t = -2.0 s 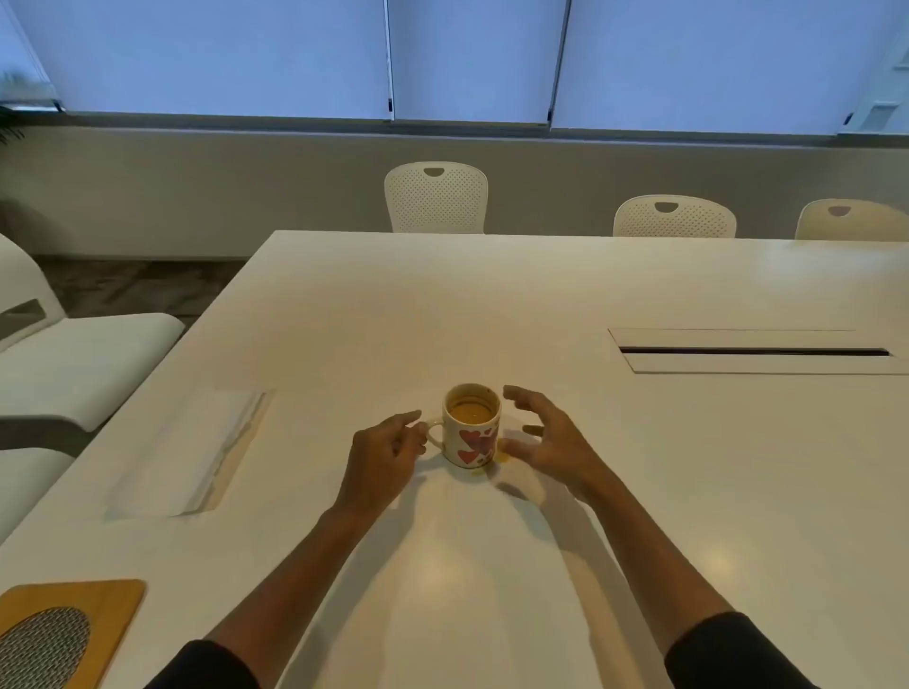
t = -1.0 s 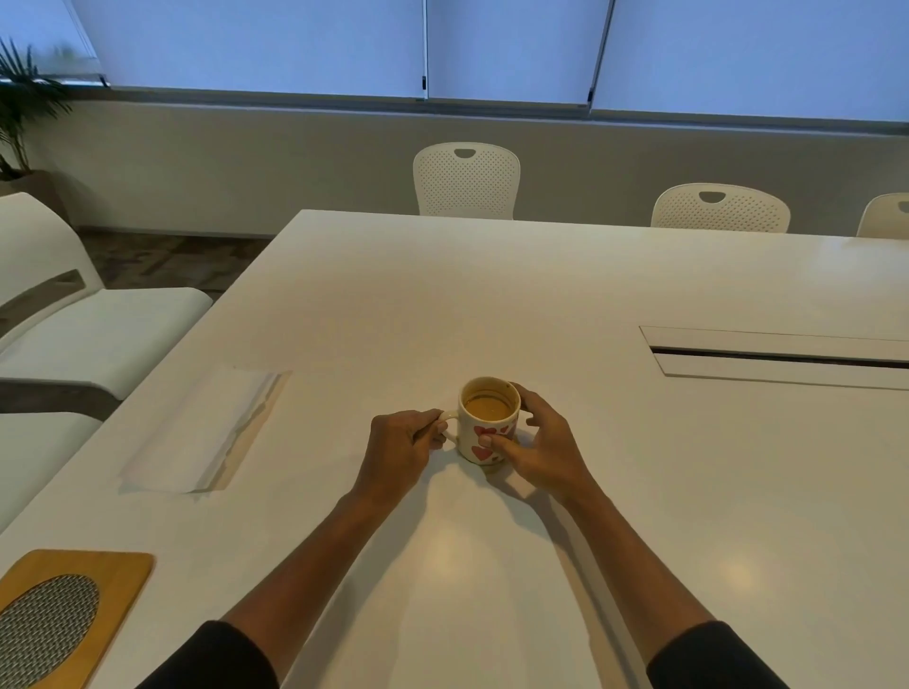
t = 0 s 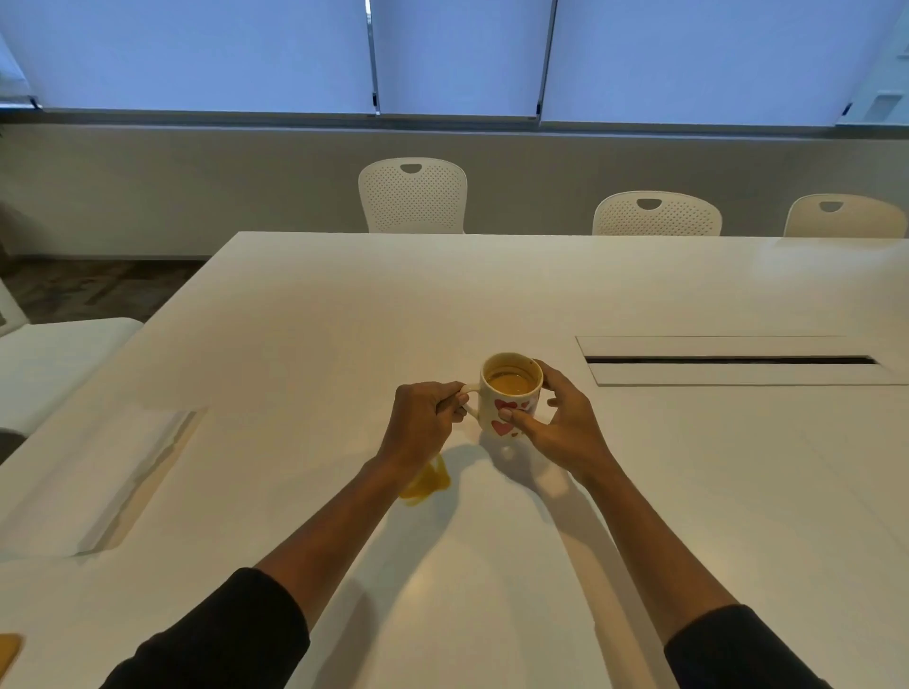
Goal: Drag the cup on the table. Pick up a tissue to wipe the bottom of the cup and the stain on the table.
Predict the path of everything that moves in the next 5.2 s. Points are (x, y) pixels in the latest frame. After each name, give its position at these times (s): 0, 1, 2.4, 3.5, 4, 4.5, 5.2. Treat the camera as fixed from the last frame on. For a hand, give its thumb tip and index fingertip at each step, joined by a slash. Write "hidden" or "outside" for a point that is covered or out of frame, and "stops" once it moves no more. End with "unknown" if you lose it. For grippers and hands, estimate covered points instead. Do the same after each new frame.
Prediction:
white mug with red hearts: (508, 395) (534, 403) stops
white paper tissue: (88, 480) (88, 480) (88, 480) (88, 480) (88, 480) (84, 477) (115, 418)
left hand: (462, 395)/(466, 387) (497, 403)/(497, 400) (363, 383)/(334, 317) (127, 468)/(114, 436) (154, 466)/(122, 440) (115, 442)/(121, 453) (75, 355)/(105, 365)
right hand: (501, 412)/(523, 364) (527, 417)/(542, 376) (475, 377)/(507, 321) (253, 458)/(276, 407) (242, 495)/(266, 449) (243, 491)/(266, 448) (233, 449)/(251, 431)

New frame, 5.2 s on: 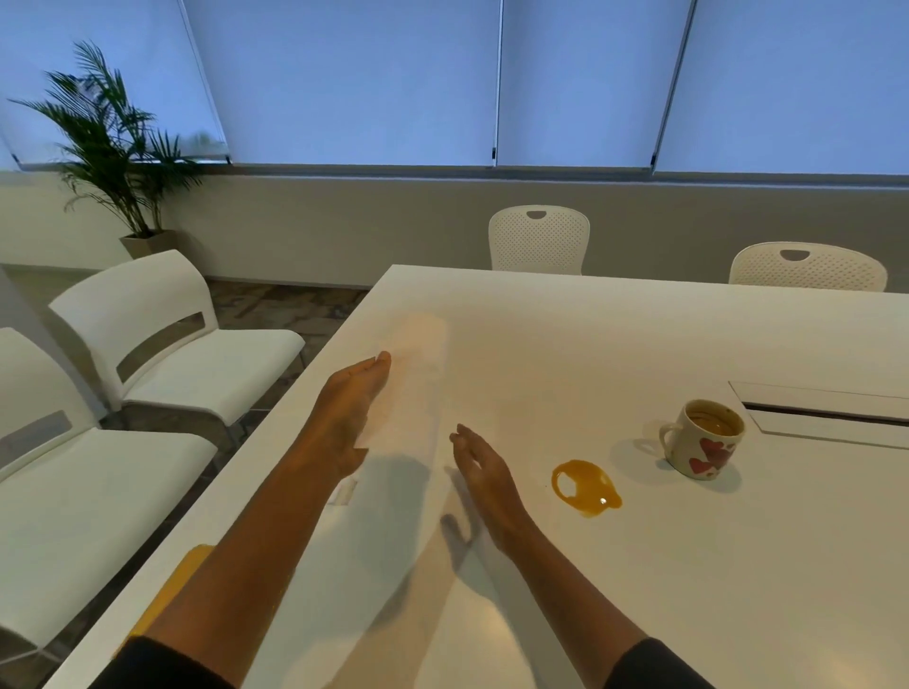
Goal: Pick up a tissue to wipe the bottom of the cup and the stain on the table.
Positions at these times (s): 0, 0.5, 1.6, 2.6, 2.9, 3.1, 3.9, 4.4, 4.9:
white mug with red hearts: (704, 439) (704, 439) (704, 439) (704, 439) (704, 439) (704, 439) (706, 437) (737, 426) (762, 406)
white paper tissue: (402, 398) (501, 453) (578, 491) (707, 468) (817, 471) (849, 481) (863, 487) (862, 464) (820, 456)
left hand: (385, 348)/(392, 358) (464, 417)/(470, 419) (552, 478)/(545, 460) (645, 455)/(635, 457) (718, 445)/(658, 403) (751, 446)/(682, 395) (762, 445)/(706, 404) (812, 428)/(737, 385) (820, 407)/(765, 360)
right hand: (455, 438)/(455, 428) (529, 450)/(541, 428) (606, 477)/(606, 467) (714, 467)/(711, 449) (837, 470)/(825, 460) (868, 482)/(856, 474) (872, 489)/(863, 476) (861, 472)/(860, 450) (827, 440)/(808, 421)

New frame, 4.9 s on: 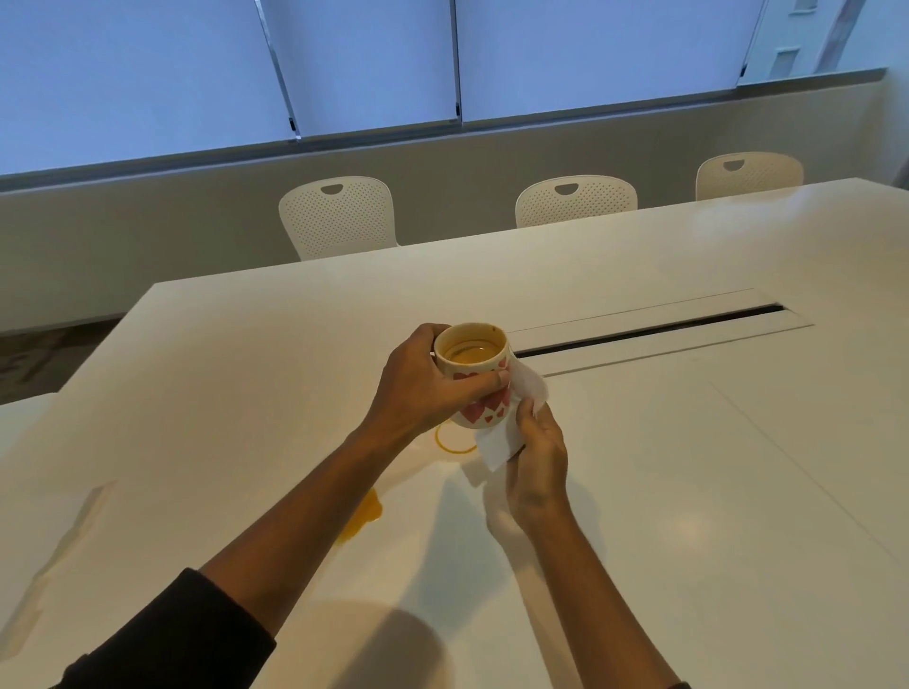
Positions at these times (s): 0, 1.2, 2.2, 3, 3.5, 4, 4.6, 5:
white mug with red hearts: (474, 374) (425, 376) (401, 376) (384, 391) (386, 397) (389, 400) (393, 401) (402, 395)
white paper tissue: (511, 419) (437, 431) (432, 433) (441, 475) (447, 469) (461, 449) (443, 439) (436, 446)
left hand: (500, 370)/(460, 328) (445, 366)/(404, 326) (421, 376)/(377, 328) (401, 394)/(364, 343) (402, 402)/(366, 347) (402, 404)/(366, 349) (404, 403)/(371, 346) (412, 397)/(379, 342)
right hand: (527, 395)/(517, 377) (450, 413)/(439, 395) (432, 439)/(430, 425) (441, 480)/(436, 460) (449, 460)/(461, 449) (466, 441)/(477, 429) (453, 420)/(445, 402) (447, 403)/(436, 392)

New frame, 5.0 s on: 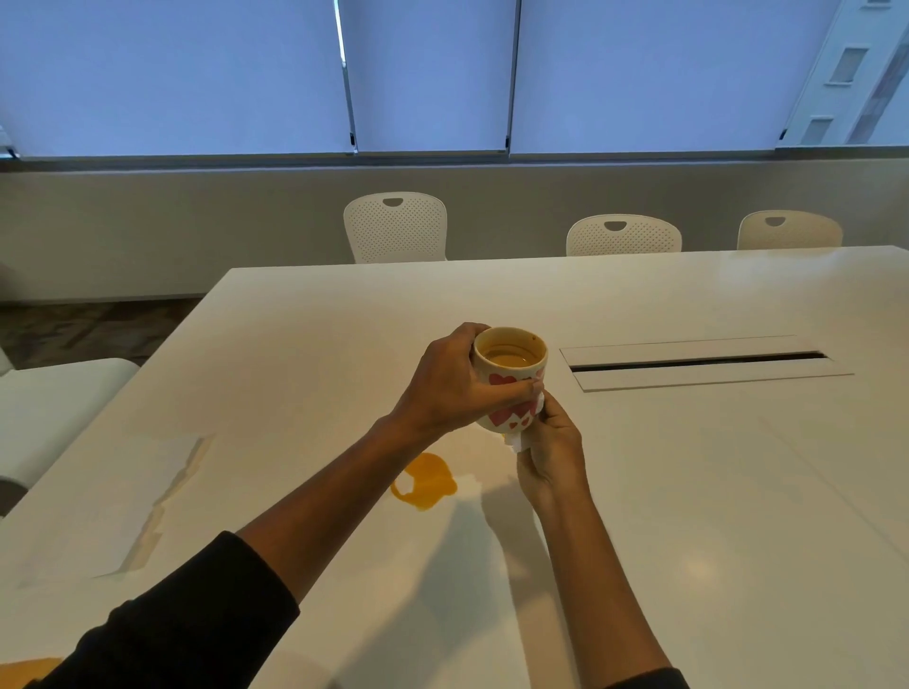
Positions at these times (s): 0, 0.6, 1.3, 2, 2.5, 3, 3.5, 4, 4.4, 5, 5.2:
white mug with red hearts: (508, 379) (504, 375) (493, 373) (498, 377) (482, 376) (473, 376) (469, 367) stops
white paper tissue: (523, 430) (499, 434) (508, 439) (507, 428) (500, 449) (565, 443) (556, 396) (521, 410) (520, 429) (549, 478) (564, 456)
left hand: (532, 378)/(498, 331) (528, 378)/(493, 329) (513, 375)/(481, 328) (524, 379)/(486, 331) (510, 377)/(472, 330) (499, 378)/(460, 333) (494, 367)/(452, 327) (487, 366)/(447, 327) (494, 367)/(454, 329) stops
right hand: (537, 394)/(525, 384) (492, 405)/(491, 390) (502, 426)/(499, 407) (514, 407)/(506, 395) (493, 441)/(489, 418) (556, 458)/(555, 424) (572, 396)/(551, 385) (533, 421)/(512, 406) (537, 429)/(504, 414) (550, 458)/(527, 446) (569, 439)/(556, 423)

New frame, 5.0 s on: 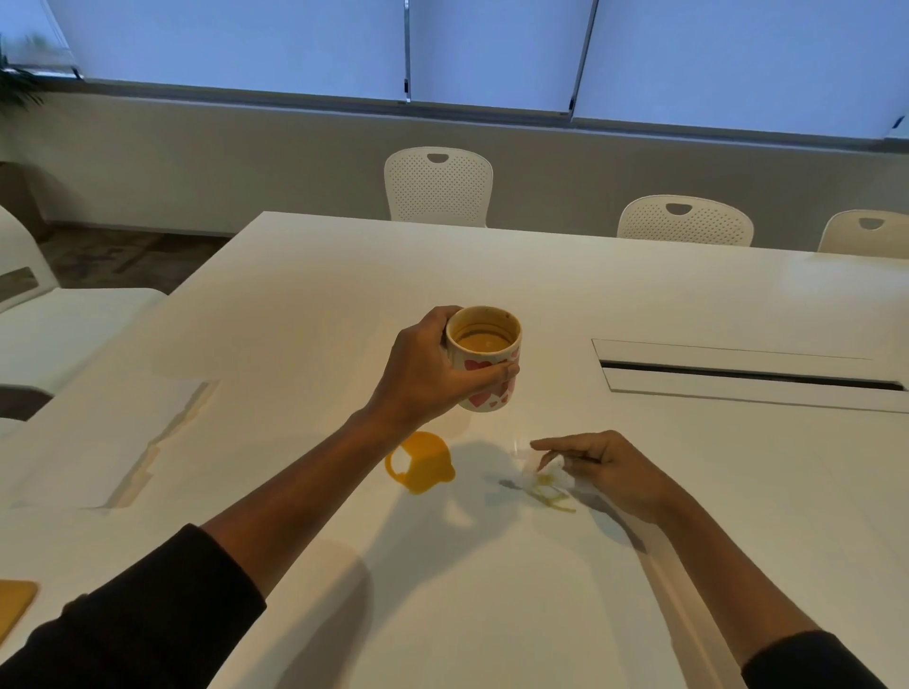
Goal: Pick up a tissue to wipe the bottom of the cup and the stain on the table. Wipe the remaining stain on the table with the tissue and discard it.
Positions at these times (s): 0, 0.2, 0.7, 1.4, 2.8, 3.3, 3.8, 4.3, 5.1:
white mug with red hearts: (484, 358) (484, 353) (489, 357) (487, 357) (485, 361) (501, 373) (524, 387) (543, 399) (547, 399)
white paper tissue: (555, 483) (576, 462) (594, 446) (609, 427) (554, 490) (547, 430) (581, 522) (640, 529) (653, 543)
left hand: (509, 360)/(473, 307) (507, 354)/(473, 301) (513, 360)/(477, 303) (511, 359)/(475, 305) (512, 365)/(474, 312) (533, 379)/(493, 327) (558, 390)/(518, 347) (570, 411)/(536, 365) (579, 412)/(535, 360)
right hand: (560, 460)/(537, 444) (585, 445)/(572, 424) (609, 452)/(596, 447) (601, 427)/(619, 394) (565, 484)/(548, 480) (553, 435)/(546, 426) (581, 523)/(571, 517) (640, 523)/(623, 503) (656, 539)/(641, 513)

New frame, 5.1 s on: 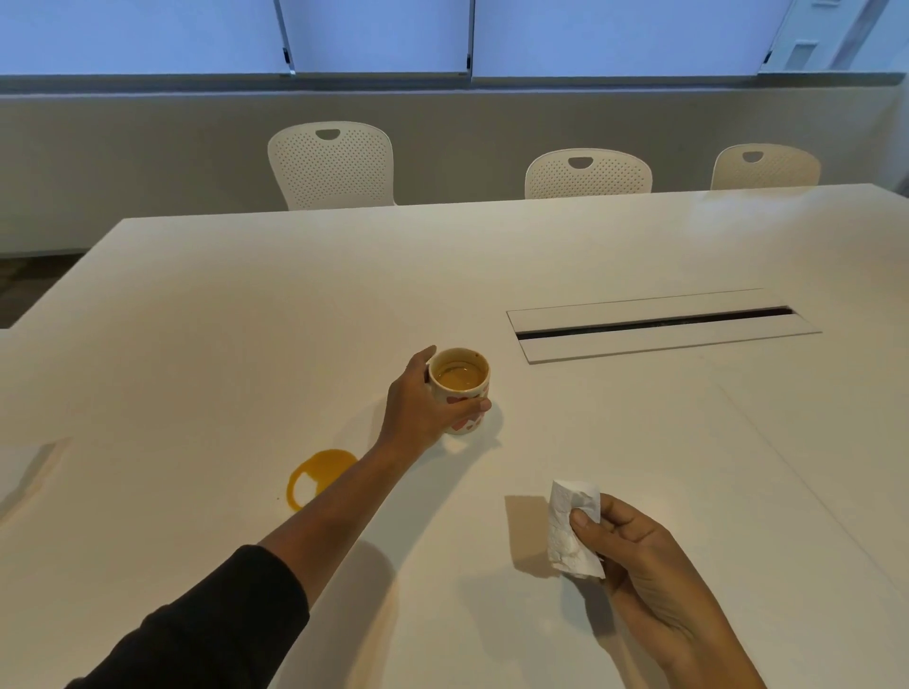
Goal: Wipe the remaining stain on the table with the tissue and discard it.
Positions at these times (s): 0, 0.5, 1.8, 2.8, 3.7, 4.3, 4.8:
white paper tissue: (575, 528) (473, 507) (326, 485) (342, 450) (338, 478) (335, 494) (312, 500)
left hand: (488, 401)/(440, 349) (306, 464)/(264, 422) outside outside outside outside outside
right hand: (576, 526)/(562, 496) (471, 497)/(473, 476) (332, 486)/(309, 476) (346, 446)/(336, 442) (347, 492)/(325, 476) (335, 500)/(333, 483) (310, 501)/(311, 486)

